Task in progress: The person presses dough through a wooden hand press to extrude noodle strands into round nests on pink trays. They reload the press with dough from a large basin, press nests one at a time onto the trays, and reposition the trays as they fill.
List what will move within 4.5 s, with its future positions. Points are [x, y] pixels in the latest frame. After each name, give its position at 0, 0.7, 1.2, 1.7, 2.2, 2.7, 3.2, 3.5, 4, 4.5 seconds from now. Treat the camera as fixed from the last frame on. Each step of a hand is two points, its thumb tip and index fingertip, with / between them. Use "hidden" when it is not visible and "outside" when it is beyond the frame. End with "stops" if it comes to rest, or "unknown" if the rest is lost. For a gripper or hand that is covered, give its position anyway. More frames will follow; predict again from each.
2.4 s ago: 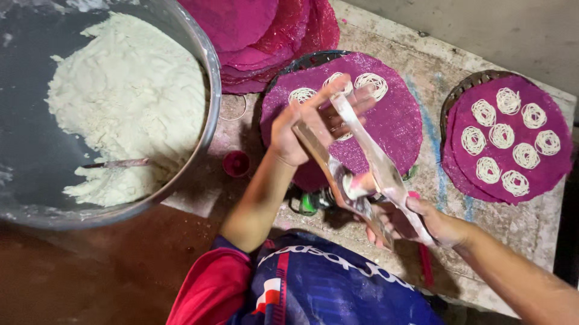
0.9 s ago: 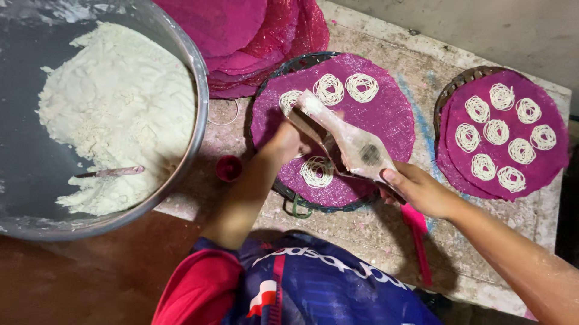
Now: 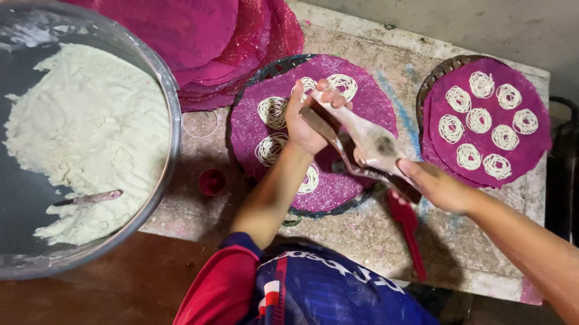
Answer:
wooden hand press: [373, 150] [363, 146] [377, 136] [395, 131] [368, 96] [367, 94] [380, 86] [384, 85] [406, 143] [402, 135]
left hand: [294, 79]/[320, 87] [293, 77]/[312, 87] [335, 97]/[352, 118] [337, 123]/[331, 103] [299, 21]/[322, 41] [300, 20]/[321, 40] [330, 31]/[358, 41] [350, 71]/[355, 80] [347, 69]/[367, 82] [334, 71]/[355, 91]
right hand: [401, 162]/[392, 192] [389, 158]/[390, 186] [405, 152]/[401, 171] [422, 148]/[406, 170] [394, 110]/[393, 137] [393, 106]/[394, 134] [406, 101]/[402, 119] [407, 101]/[404, 112] [433, 155]/[431, 186] [425, 147]/[424, 157]

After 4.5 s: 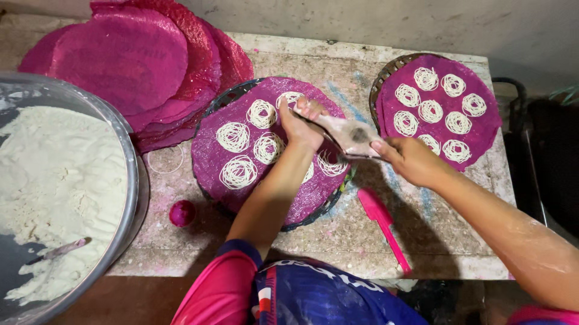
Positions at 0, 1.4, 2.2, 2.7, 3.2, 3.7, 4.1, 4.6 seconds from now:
wooden hand press: [351, 138] [390, 134] [401, 176] [397, 191] outside outside outside outside
black basket tray with pink mat: [271, 152] [271, 152] [278, 150] [281, 142] stops
dough-covered metal spoon: [61, 250] [61, 250] [61, 250] [61, 250] [61, 250] [61, 250] [61, 250] [60, 225]
left hand: [278, 91]/[298, 105] [311, 151]/[315, 122] [238, 200]/[198, 178] [234, 189]/[205, 159] outside/[229, 306] outside [9, 263]/[24, 257] outside
right hand: [374, 145]/[379, 154] [409, 155]/[396, 165] [402, 215]/[376, 200] [387, 229]/[374, 221] [261, 323]/[245, 272] [98, 289]/[91, 261] outside [88, 205]/[99, 203]

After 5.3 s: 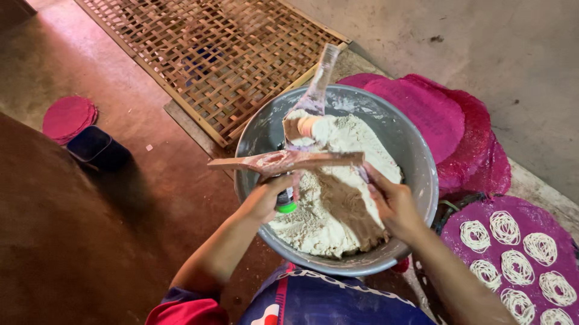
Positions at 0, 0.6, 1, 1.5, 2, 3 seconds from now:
wooden hand press: [291, 155] [315, 147] [267, 129] [309, 179] [283, 148] [298, 179]
dough-covered metal spoon: [364, 173] [355, 170] [351, 194] [336, 189] [317, 182] [325, 199]
left hand: [295, 179]/[298, 174] [327, 174]/[325, 161] [286, 148]/[271, 112] [319, 198]/[321, 167] [288, 158]/[281, 132] [306, 197]/[301, 163]
right hand: [369, 188]/[364, 164] [358, 187]/[358, 159] [365, 208]/[353, 189] [355, 205]/[347, 192] [341, 208]/[325, 178] [357, 206]/[347, 196]

